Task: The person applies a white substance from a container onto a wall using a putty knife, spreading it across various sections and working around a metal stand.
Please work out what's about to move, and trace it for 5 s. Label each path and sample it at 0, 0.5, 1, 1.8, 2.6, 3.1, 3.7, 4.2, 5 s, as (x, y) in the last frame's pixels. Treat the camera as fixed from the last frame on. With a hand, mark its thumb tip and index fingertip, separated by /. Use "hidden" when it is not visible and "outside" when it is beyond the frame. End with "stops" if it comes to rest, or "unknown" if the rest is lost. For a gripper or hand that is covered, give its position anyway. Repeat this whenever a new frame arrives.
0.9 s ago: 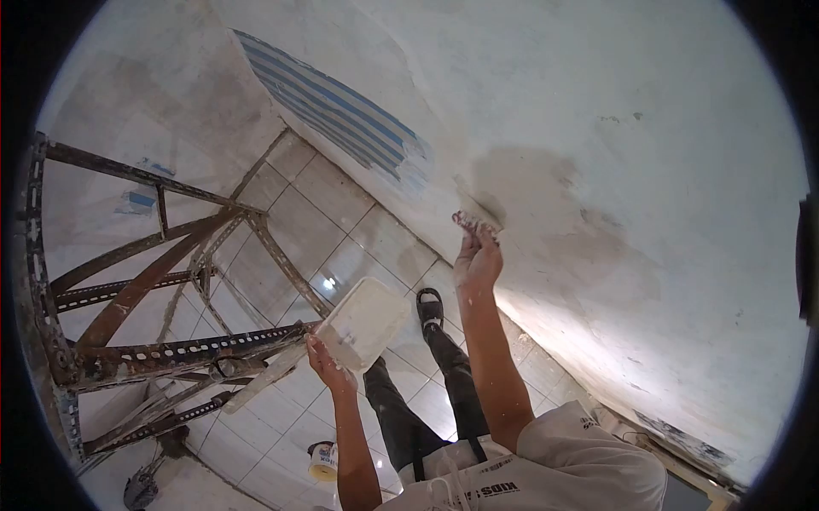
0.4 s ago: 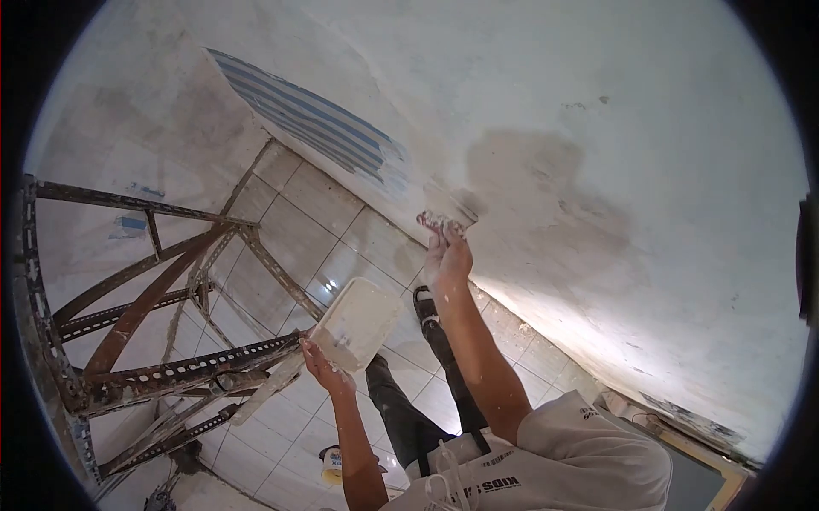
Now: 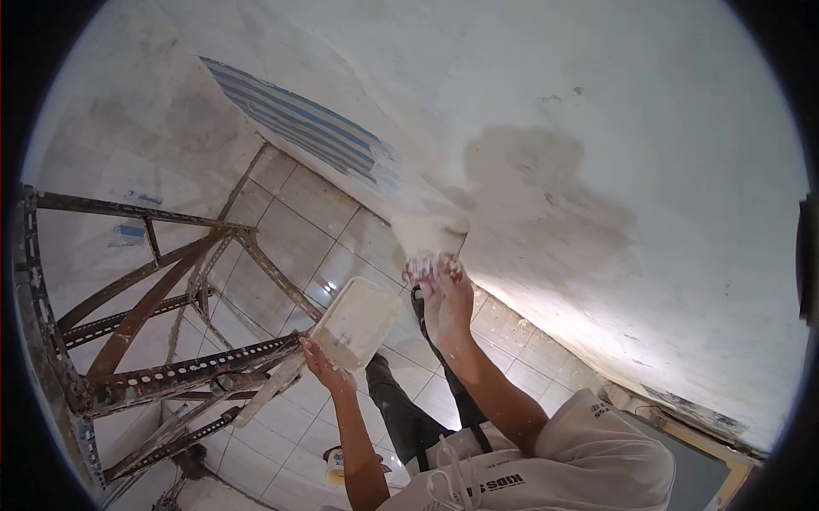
white plastic putty tray: (356, 323) (363, 322) (365, 321) (366, 320) (380, 351) (395, 371) (361, 403) (378, 396) (396, 443)
red-handled putty knife: (431, 252) (479, 235) (471, 257) (487, 248) (507, 295) (504, 270) (522, 272) (505, 342) (475, 458)
left hand: (305, 344)/(312, 331) (311, 343)/(313, 331) (313, 337)/(320, 325) (315, 338)/(318, 327) (325, 373)/(325, 352) (346, 399)/(341, 378) (313, 427)/(304, 405) (327, 419)/(317, 390) (330, 453)/(340, 428)
right hand: (445, 265)/(447, 256) (483, 244)/(486, 240) (477, 268)/(479, 261) (489, 259)/(490, 253) (511, 309)/(515, 303) (510, 275)/(513, 272) (524, 278)/(523, 273) (506, 351)/(509, 349) (494, 464)/(492, 448)

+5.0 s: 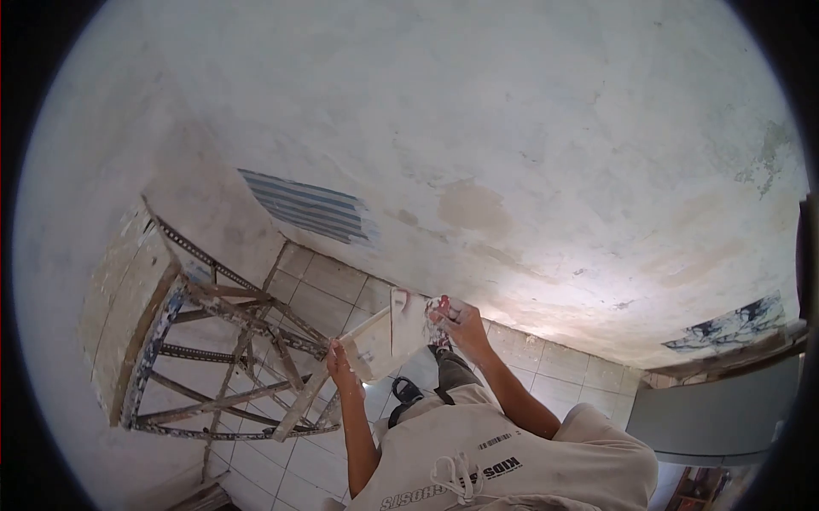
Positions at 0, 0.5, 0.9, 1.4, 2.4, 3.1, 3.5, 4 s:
white plastic putty tray: (381, 344) (358, 384) (361, 394) (347, 390) (330, 390) (353, 421) (392, 462) (382, 487)
red-handled putty knife: (418, 313) (381, 348) (355, 371) (340, 415) (323, 412) (340, 420) (382, 463) (373, 488)
left hand: (334, 342)/(344, 338) (312, 380)/(326, 373) (306, 390)/(320, 384) (299, 395)/(311, 387) (283, 397)/(296, 388) (302, 439)/(313, 426) (346, 484)/(352, 468) (338, 507)/(343, 492)
right hand: (431, 313)/(432, 311) (397, 345)/(396, 341) (366, 371)/(358, 358) (361, 406)/(343, 408) (339, 405)/(320, 404) (342, 417)/(335, 402) (387, 459)/(375, 447) (378, 486)/(363, 473)

